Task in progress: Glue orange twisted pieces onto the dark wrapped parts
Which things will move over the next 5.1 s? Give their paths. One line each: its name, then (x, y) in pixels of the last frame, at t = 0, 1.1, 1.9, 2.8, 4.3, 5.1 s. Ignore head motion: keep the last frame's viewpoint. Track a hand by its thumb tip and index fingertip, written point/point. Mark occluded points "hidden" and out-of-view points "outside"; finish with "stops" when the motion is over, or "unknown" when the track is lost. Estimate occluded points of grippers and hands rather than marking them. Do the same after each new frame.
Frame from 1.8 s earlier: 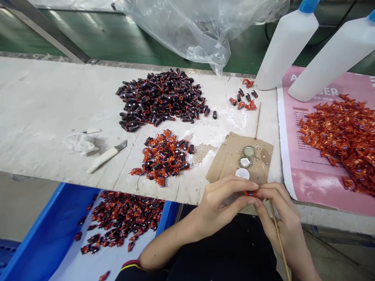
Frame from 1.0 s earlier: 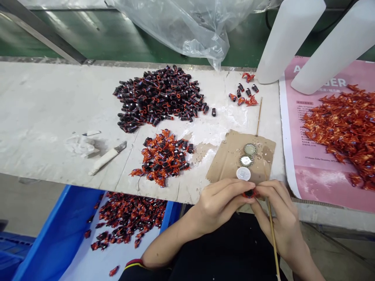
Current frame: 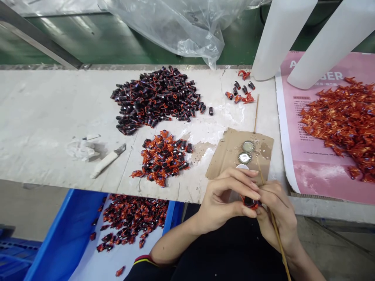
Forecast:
long wooden glue stick: (278, 232) hidden (293, 189) (292, 177) (282, 183) (277, 182)
dark wrapped part: hidden hidden (199, 154) (228, 182) stops
left hand: (262, 224)/(262, 204) (169, 149)/(169, 141) (195, 158)/(204, 150) (237, 195)/(233, 175) (236, 197)/(228, 179) (237, 194)/(231, 174)

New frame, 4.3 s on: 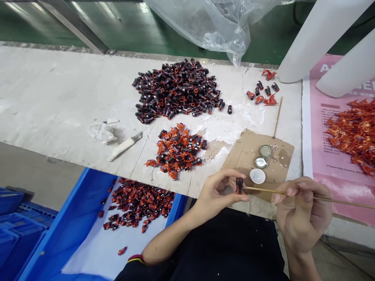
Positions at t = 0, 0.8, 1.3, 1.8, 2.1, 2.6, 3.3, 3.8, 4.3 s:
long wooden glue stick: (311, 197) (303, 194) (303, 192) outside outside outside (316, 244) (305, 233) (298, 229)
dark wrapped part: (240, 185) (241, 184) (240, 184) (240, 183) (240, 182) (256, 187) (281, 187) (286, 200) (282, 199)
orange twisted piece: hidden hidden hidden hidden hidden (352, 193) (286, 199) (292, 203) (286, 203)
left hand: (254, 203)/(244, 182) (253, 199)/(247, 177) (253, 197)/(246, 177) (252, 195)/(246, 178) (250, 195)/(246, 178) (267, 200)/(262, 180) (282, 193)/(290, 180) (300, 220)/(305, 201) (289, 207)/(297, 201)
right hand: (299, 189)/(297, 189) (290, 186)/(287, 186) (289, 185)/(286, 186) outside (361, 165)/(362, 161) (347, 196)/(341, 189) (282, 205)/(281, 216) (282, 200)/(282, 212) (276, 197)/(278, 209)

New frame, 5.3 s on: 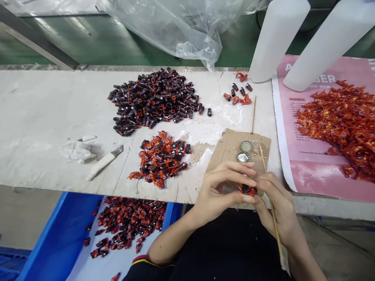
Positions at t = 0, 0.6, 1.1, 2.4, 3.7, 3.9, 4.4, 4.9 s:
long wooden glue stick: (272, 207) (294, 177) (300, 170) (289, 180) (283, 183) stops
dark wrapped part: (245, 188) (216, 174) hidden hidden hidden hidden hidden hidden
orange twisted piece: (251, 191) (219, 175) hidden hidden hidden hidden hidden hidden
dark wrapped part: hidden hidden (180, 116) (230, 181) stops
left hand: (261, 206)/(261, 191) (224, 177)/(223, 170) (184, 120)/(184, 117) (240, 193)/(237, 172) (241, 194)/(237, 178) stops
right hand: (247, 195)/(238, 190) (279, 174)/(274, 162) (308, 175)/(287, 160) (291, 171)/(283, 172) (276, 175)/(271, 176) (275, 175)/(269, 177) (272, 177)/(267, 179) (275, 176)/(271, 177)

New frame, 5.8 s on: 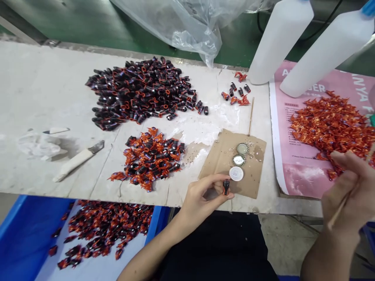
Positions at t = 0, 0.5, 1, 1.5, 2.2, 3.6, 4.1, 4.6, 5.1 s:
long wooden glue stick: (352, 187) (342, 170) (277, 226) (269, 231) (264, 223) (257, 217) (291, 183) (290, 173) (293, 184)
dark wrapped part: (226, 187) (226, 186) (235, 188) (246, 200) (241, 202) (226, 192) (148, 167) hidden hidden
orange twisted piece: hidden hidden (247, 204) (249, 202) (245, 206) (232, 193) hidden hidden hidden
left hand: (232, 195)/(231, 181) (231, 194)/(232, 181) (239, 195)/(240, 181) (245, 213)/(254, 196) (253, 216)/(250, 200) (240, 204)/(233, 192) (160, 163)/(159, 161) (153, 146)/(149, 143) (172, 122)/(179, 118)
right hand: (337, 172)/(334, 156) (320, 159)/(326, 163) (253, 207)/(255, 217) (245, 201)/(247, 210) (243, 203)/(242, 207) (237, 196)/(235, 182) (278, 178)/(283, 160) (296, 175)/(297, 155) (302, 183)/(288, 169)

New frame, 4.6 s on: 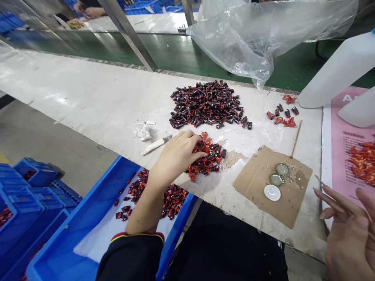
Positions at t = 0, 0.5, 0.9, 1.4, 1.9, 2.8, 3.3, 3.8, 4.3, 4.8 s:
long wooden glue stick: (346, 209) (350, 224) (339, 233) (340, 226) (338, 222) (326, 218) (320, 215) (322, 216) (324, 221) outside
dark wrapped part: hidden (223, 125) (241, 179) (255, 187) (262, 193) (261, 195) (260, 195) (260, 194) (259, 194) (262, 193)
left hand: (206, 146)/(203, 143) (222, 130)/(227, 128) (247, 191)/(244, 184) (261, 200)/(259, 179) (270, 207)/(269, 188) (270, 210)/(264, 192) (270, 210)/(264, 192) (270, 208)/(265, 190) (270, 207)/(265, 189) (268, 204)/(265, 189)
right hand: (355, 214)/(358, 191) (364, 226)/(343, 204) (306, 210)/(310, 204) (331, 214)/(334, 216) (326, 204)/(326, 207) (314, 204)/(315, 207) (311, 203)/(310, 206) (310, 204)/(311, 206) (320, 210)/(321, 213) outside

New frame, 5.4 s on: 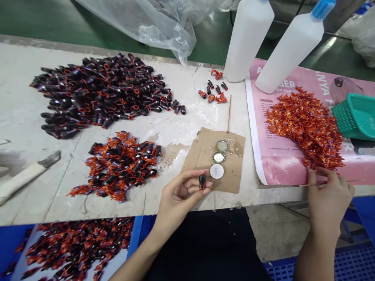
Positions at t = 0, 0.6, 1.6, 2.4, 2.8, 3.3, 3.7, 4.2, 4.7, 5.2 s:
long wooden glue stick: (328, 183) (329, 199) (257, 221) (247, 218) (243, 212) (242, 220) (244, 221) (242, 206) (242, 210) (238, 208)
dark wrapped part: (202, 181) (203, 182) hidden (229, 200) (229, 192) (216, 195) (213, 197) (215, 201) (215, 196) (210, 194)
orange twisted piece: hidden hidden (238, 200) (232, 201) (232, 192) (223, 196) (221, 200) (222, 204) (222, 199) (217, 198)
left hand: (210, 188)/(205, 175) (212, 188)/(206, 174) (225, 203)/(238, 196) (232, 207)/(233, 198) (228, 202)/(228, 202) (231, 211)/(203, 197) (229, 219)/(200, 197) (228, 225)/(198, 200) (228, 220)/(208, 194) (220, 211)/(209, 190)
right hand: (307, 169)/(312, 171) (319, 183)/(317, 184) (237, 196)/(235, 205) (229, 198)/(228, 202) (227, 195)/(225, 197) (220, 200)/(216, 189) (217, 205)/(213, 194) (219, 207)/(213, 202) (219, 204)/(214, 201) (216, 201)/(210, 193)

